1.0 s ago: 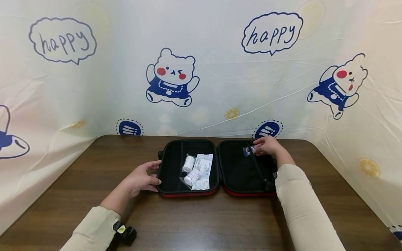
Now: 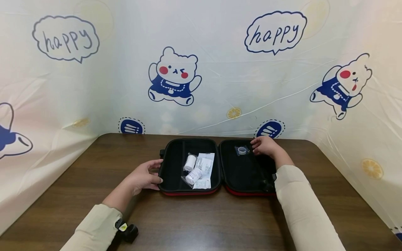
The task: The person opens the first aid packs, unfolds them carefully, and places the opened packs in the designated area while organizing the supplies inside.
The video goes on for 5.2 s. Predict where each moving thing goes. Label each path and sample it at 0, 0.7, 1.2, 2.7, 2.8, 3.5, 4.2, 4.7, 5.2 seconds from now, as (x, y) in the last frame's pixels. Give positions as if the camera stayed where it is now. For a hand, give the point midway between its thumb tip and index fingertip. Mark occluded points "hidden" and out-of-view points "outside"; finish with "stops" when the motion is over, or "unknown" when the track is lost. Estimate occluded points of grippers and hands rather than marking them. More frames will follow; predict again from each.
wrapped white bandage roll with printed label: (193, 176) (193, 176) (193, 176) (193, 176) (194, 176) (197, 174) (209, 165) (213, 162) (219, 161)
right hand: (247, 148) (238, 144) (223, 145) (192, 170) (192, 171) (196, 170) (209, 163) (213, 161) (220, 160)

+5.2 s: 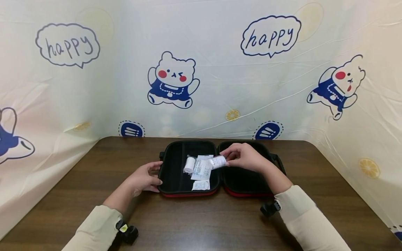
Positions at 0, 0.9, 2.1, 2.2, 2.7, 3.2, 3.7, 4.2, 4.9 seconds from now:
wrapped white bandage roll with printed label: (217, 162) (232, 161) (253, 159) (255, 159) (263, 157) (266, 158) (261, 160) (251, 162) (242, 162)
right hand: (218, 161) (234, 160) (255, 158) (256, 158) (264, 157) (266, 157) (260, 160) (252, 161) (248, 161)

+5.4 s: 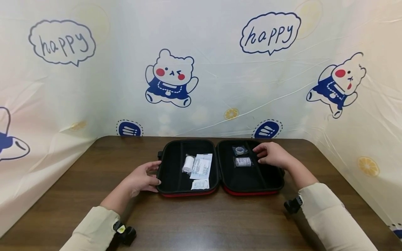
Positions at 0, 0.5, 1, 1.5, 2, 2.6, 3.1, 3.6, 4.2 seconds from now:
small white and blue wipe packet: (200, 184) (200, 184) (200, 184) (200, 184) (200, 184) (199, 184) (198, 179) (207, 174) (216, 173)
right hand: (251, 157) (242, 157) (227, 160) (215, 163) (202, 174) (195, 189) (196, 179) (203, 171) (212, 168)

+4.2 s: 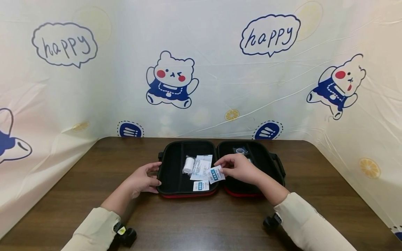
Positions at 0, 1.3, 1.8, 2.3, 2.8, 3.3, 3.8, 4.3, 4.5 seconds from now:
small white and blue wipe packet: (216, 174) (251, 167) (262, 168) (270, 168) (257, 176) (251, 178) stops
right hand: (212, 169) (250, 162) (262, 163) (268, 165) (256, 172) (253, 173) (255, 174) (266, 172) (271, 168)

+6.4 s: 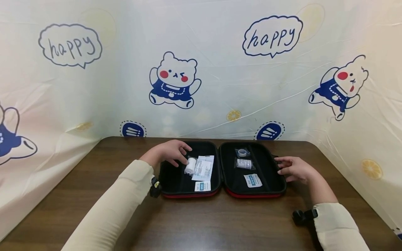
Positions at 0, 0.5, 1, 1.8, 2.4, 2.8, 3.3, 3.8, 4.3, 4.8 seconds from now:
plain white gauze roll in clear wrapper: (190, 166) (190, 167) (188, 167) (175, 149) (175, 149) (174, 150) (175, 150) (176, 151) (179, 153) (178, 164)
left hand: (184, 157) (189, 159) (187, 162) (166, 144) (166, 144) (164, 145) (164, 146) (165, 148) (169, 153) (168, 160)

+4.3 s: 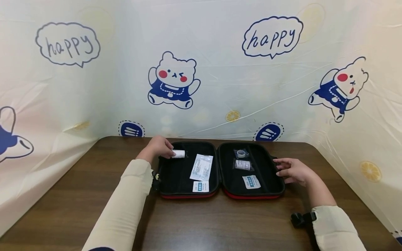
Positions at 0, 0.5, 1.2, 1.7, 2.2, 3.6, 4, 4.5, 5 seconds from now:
plain white gauze roll in clear wrapper: (178, 154) (176, 164) (173, 158) (173, 158) (179, 157) (193, 151) (193, 151) hidden hidden
left hand: (167, 153) (166, 161) (163, 156) (162, 156) (168, 155) (175, 149) (180, 150) (193, 155) (197, 159)

